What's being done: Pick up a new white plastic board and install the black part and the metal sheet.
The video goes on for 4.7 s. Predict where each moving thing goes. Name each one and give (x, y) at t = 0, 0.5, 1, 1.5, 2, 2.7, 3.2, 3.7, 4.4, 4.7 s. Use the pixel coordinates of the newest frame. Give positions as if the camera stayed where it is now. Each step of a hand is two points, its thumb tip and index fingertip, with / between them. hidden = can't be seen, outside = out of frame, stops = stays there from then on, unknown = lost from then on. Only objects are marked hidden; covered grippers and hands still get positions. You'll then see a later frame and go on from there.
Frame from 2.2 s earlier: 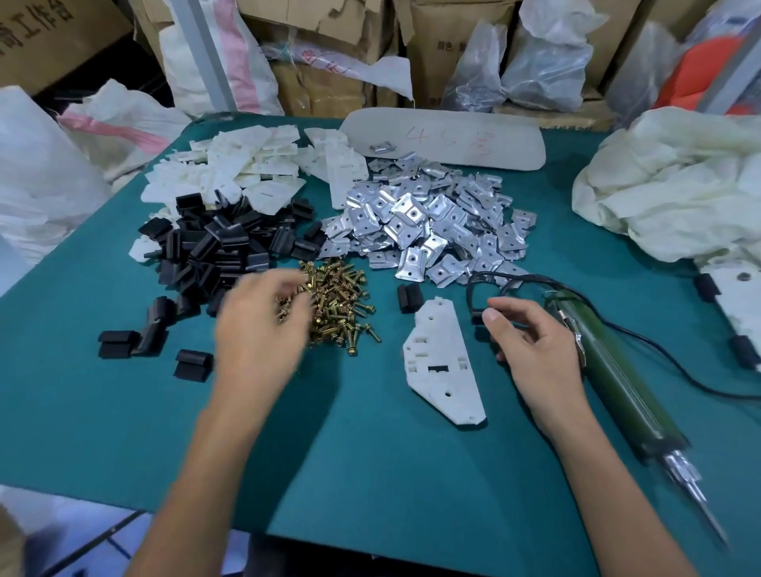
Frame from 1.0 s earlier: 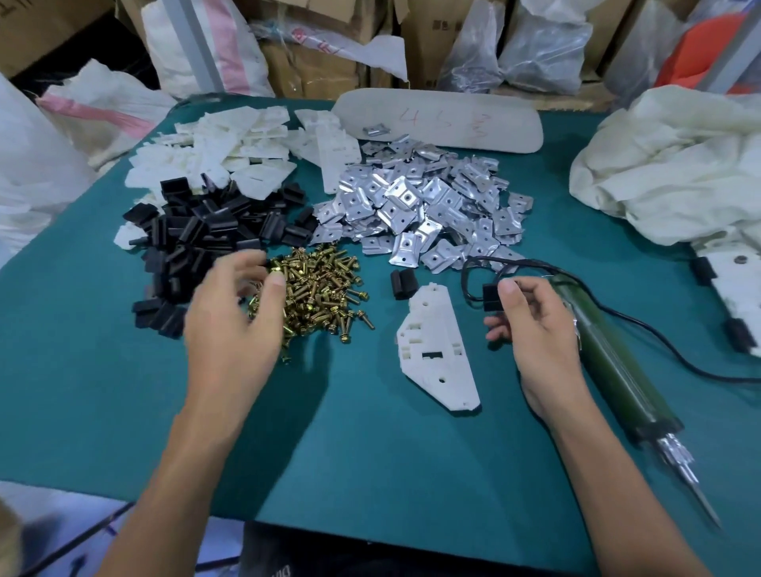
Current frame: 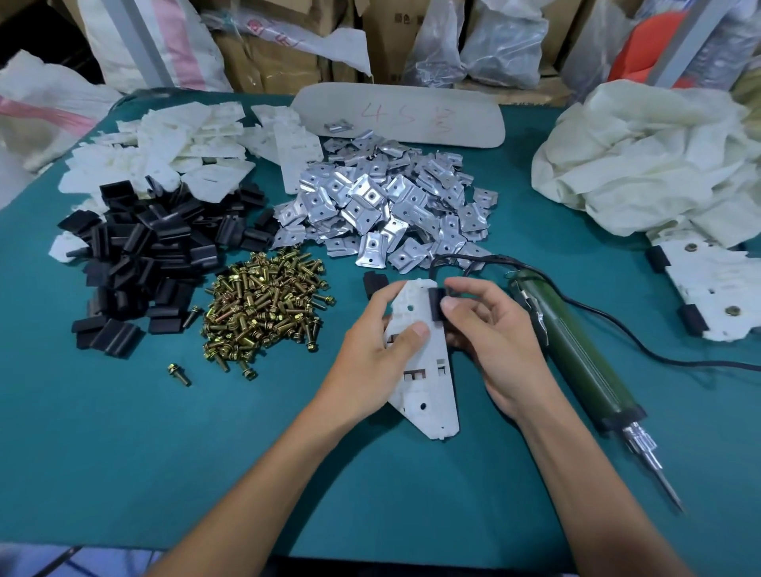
white plastic board: (423, 359) (421, 364) (414, 370) (414, 370) (421, 366) (397, 306) (394, 300) (388, 301) (410, 350) (401, 356)
black plastic clip: (438, 303) (432, 310) (424, 311) (426, 313) (427, 316) (402, 254) (394, 248) (389, 251) (423, 301) (425, 310)
black plastic clip: (376, 283) (376, 283) (377, 288) (441, 293) (460, 297) (440, 311) (436, 319) (419, 332) (433, 390) (431, 390)
left hand: (422, 324)/(414, 288) (426, 324)/(414, 287) (374, 287)/(374, 255) (437, 307)/(435, 272) (436, 357)/(386, 284) (396, 287)/(374, 248) (389, 284)/(372, 253) (387, 281)/(361, 238) (410, 324)/(390, 280) (369, 257)/(357, 287)
right hand: (443, 303)/(443, 286) (430, 311)/(443, 296) (428, 305)/(432, 292) (449, 299)/(431, 295) (467, 290)/(453, 284) (453, 309)/(430, 290) (448, 319)/(421, 302) (418, 330)/(417, 311) (447, 300)/(444, 323) (441, 303)/(442, 319)

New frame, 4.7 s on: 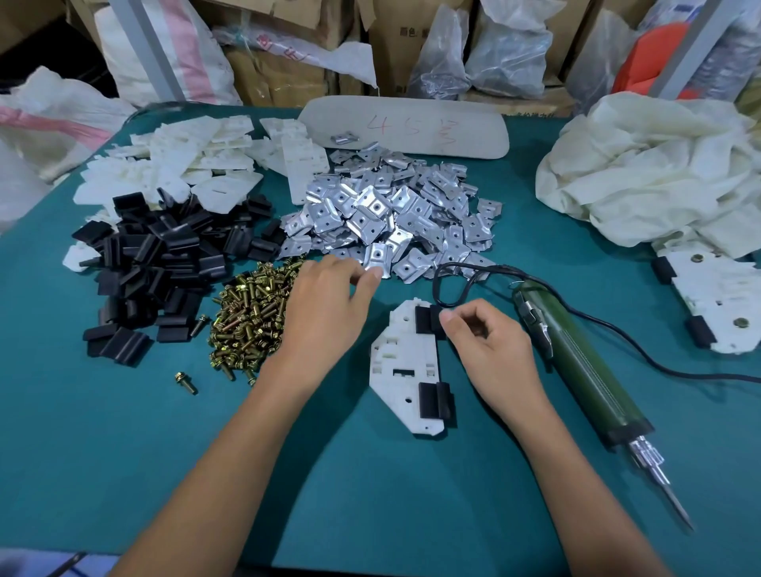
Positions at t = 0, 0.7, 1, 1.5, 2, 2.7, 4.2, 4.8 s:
black plastic clip: (429, 320) (430, 320) (430, 320) (429, 320) (428, 320) (436, 318) (452, 310) (450, 308)
black plastic clip: (435, 400) (435, 400) (435, 400) (435, 400) (435, 400) (435, 400) (421, 412) (431, 415)
small metal sheet: hidden hidden hidden (355, 278) (356, 291) (410, 313) (428, 306) (421, 308)
left hand: (373, 268)/(361, 297) (387, 279)/(374, 233) (398, 265)/(373, 223) (374, 282)/(369, 272) (356, 303)/(359, 251) (408, 330)/(415, 260) (408, 313)/(416, 335) (402, 316)/(430, 308)
right hand: (445, 313)/(446, 329) (446, 310)/(447, 329) (447, 310)/(448, 330) (446, 311)/(446, 329) (457, 309)/(442, 314) (447, 314)/(439, 301) (443, 316)/(453, 296) (442, 317)/(451, 299)

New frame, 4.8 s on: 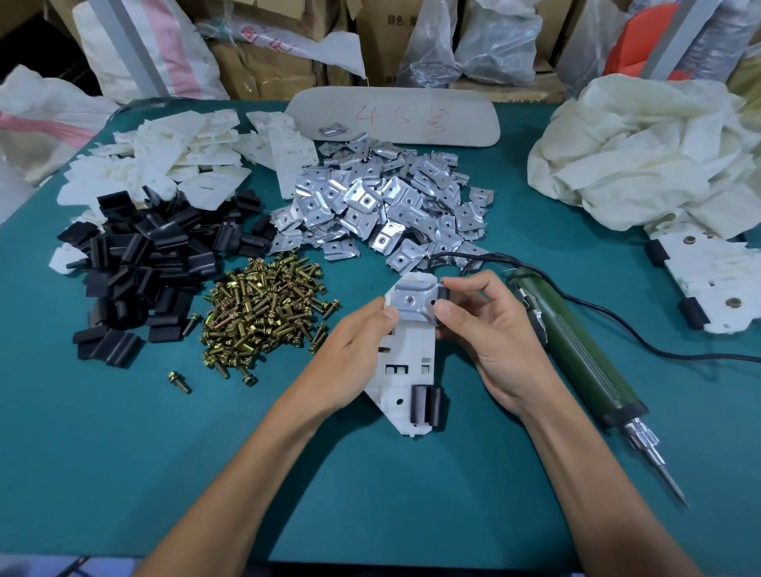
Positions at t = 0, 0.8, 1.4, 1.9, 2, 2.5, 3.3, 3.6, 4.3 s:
black plastic clip: (442, 297) (430, 320) stops
black plastic clip: (427, 406) (410, 398) (410, 398) (410, 398) (410, 398) (410, 398) (419, 398) stops
small metal sheet: hidden hidden (402, 258) (364, 290) (366, 288) (364, 291) (388, 386) stops
left hand: (395, 308)/(424, 298) (382, 255)/(384, 251) (386, 264)/(415, 236) (375, 293)/(364, 261) (381, 286)/(367, 250) (351, 299)/(367, 269) (389, 407)/(387, 365) stops
right hand: (434, 307)/(444, 288) (437, 300)/(433, 288) (451, 297)/(442, 288) (450, 295)/(443, 287) (451, 294)/(442, 287) (448, 297)/(442, 289) (432, 390)/(422, 383) (424, 392)/(419, 384) (419, 392)/(418, 385)

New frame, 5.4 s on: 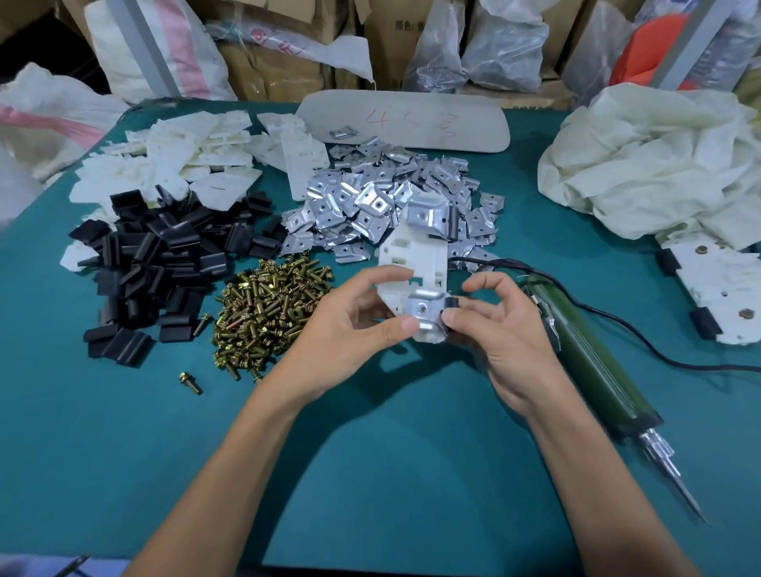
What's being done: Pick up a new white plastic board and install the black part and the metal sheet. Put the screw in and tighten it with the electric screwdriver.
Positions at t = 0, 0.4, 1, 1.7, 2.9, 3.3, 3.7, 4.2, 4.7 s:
white plastic board: (414, 264) (409, 269) (409, 271) (410, 282) (430, 378) (411, 378) stops
black plastic clip: (452, 222) (442, 227) (442, 232) (418, 248) (371, 408) stops
black plastic clip: (451, 309) (447, 308) (445, 310) (455, 293) (470, 407) stops
small metal sheet: (427, 215) (417, 223) (417, 229) (393, 248) hidden hidden hidden hidden hidden
small metal sheet: (426, 309) (423, 315) (417, 316) (423, 291) hidden hidden hidden hidden hidden
brass screw: hidden hidden hidden hidden hidden hidden (289, 308) (349, 362) (348, 358)
brass screw: hidden hidden hidden hidden hidden (338, 317) (339, 315) (439, 327) (471, 357)
left hand: (419, 323)/(415, 278) (415, 333)/(408, 287) (407, 328)/(404, 293) (386, 311)/(387, 276) (443, 336)/(447, 333) (298, 271)/(287, 290) (292, 303)/(292, 297) (347, 350)/(351, 359) (345, 356)/(358, 345)
right hand: (443, 317)/(463, 289) (439, 319)/(453, 291) (438, 319)/(441, 290) (459, 321)/(443, 281) (485, 285)/(464, 275) (390, 297)/(380, 301) (338, 315)/(344, 312) (440, 330)/(451, 324) (470, 355)/(473, 340)

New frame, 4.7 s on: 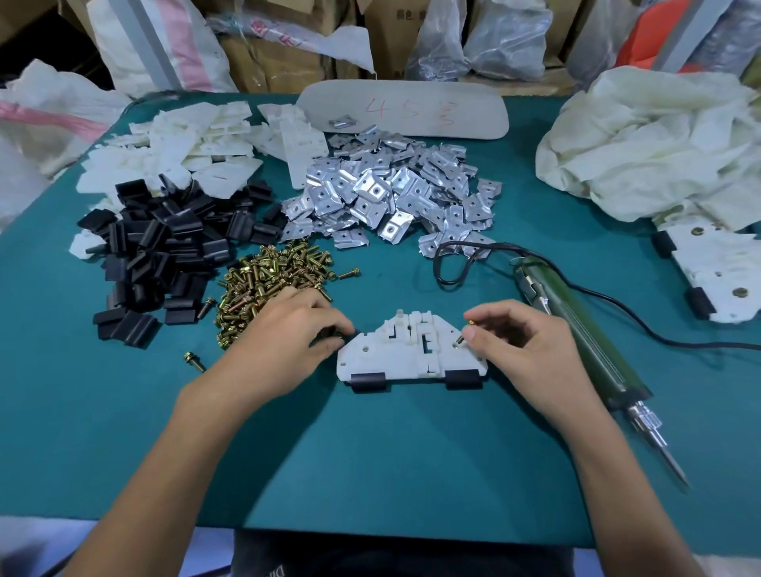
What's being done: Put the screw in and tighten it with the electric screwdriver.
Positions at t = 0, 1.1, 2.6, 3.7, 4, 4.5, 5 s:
white plastic board: (411, 351) (411, 351) (417, 349) (448, 341) stops
black plastic clip: (464, 378) (464, 378) (463, 380) (488, 368) stops
brass screw: (346, 338) (368, 344) (366, 346) hidden hidden hidden hidden
brass screw: (464, 334) (456, 340) (456, 343) (482, 334) stops
green electric screwdriver: (587, 335) (587, 335) (587, 335) (634, 197) (611, 153) (577, 164) (577, 168)
left hand: (343, 337)/(356, 326) (373, 351)/(385, 332) (425, 381)/(403, 294) (463, 369)/(440, 297) stops
right hand: (464, 334)/(467, 319) (453, 352)/(451, 341) (534, 306)/(547, 325) (592, 200)/(573, 207) (535, 171)/(547, 168) (485, 190)/(521, 189) (483, 199)/(506, 218)

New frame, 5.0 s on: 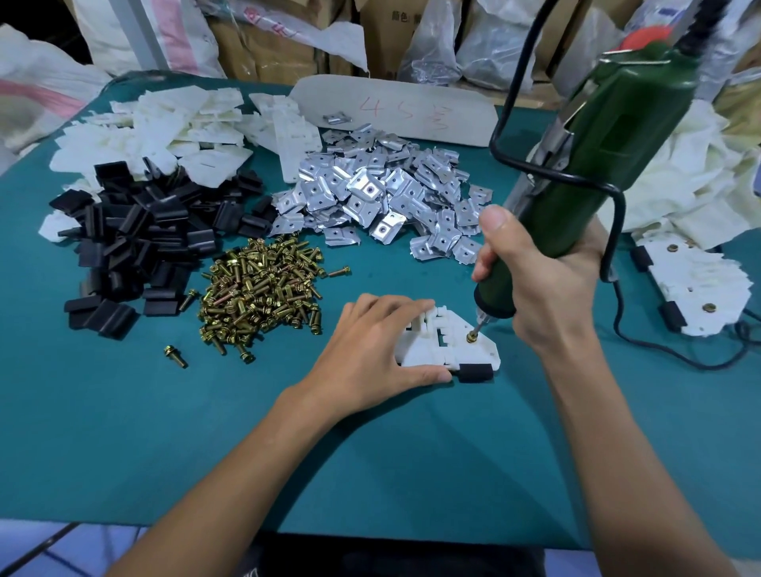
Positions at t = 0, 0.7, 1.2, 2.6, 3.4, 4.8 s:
white plastic board: (440, 341) (437, 349) (436, 343) (439, 345) (455, 392) (437, 333)
black plastic clip: hidden hidden hidden hidden (506, 401) (462, 304)
brass screw: hidden hidden hidden hidden (490, 416) (472, 323)
green electric screwdriver: (580, 181) (579, 196) (562, 186) (576, 180) (675, 179) (595, 163)
left hand: (450, 372)/(429, 300) (449, 379)/(435, 305) (451, 372)/(430, 299) (457, 373)/(433, 304) (446, 427)/(473, 337) (463, 363)/(432, 306)
right hand: (484, 205)/(502, 226) (490, 219)/(496, 238) (487, 208)/(490, 220) (518, 198)/(523, 201) (627, 171)/(594, 198) (493, 186)/(512, 205)

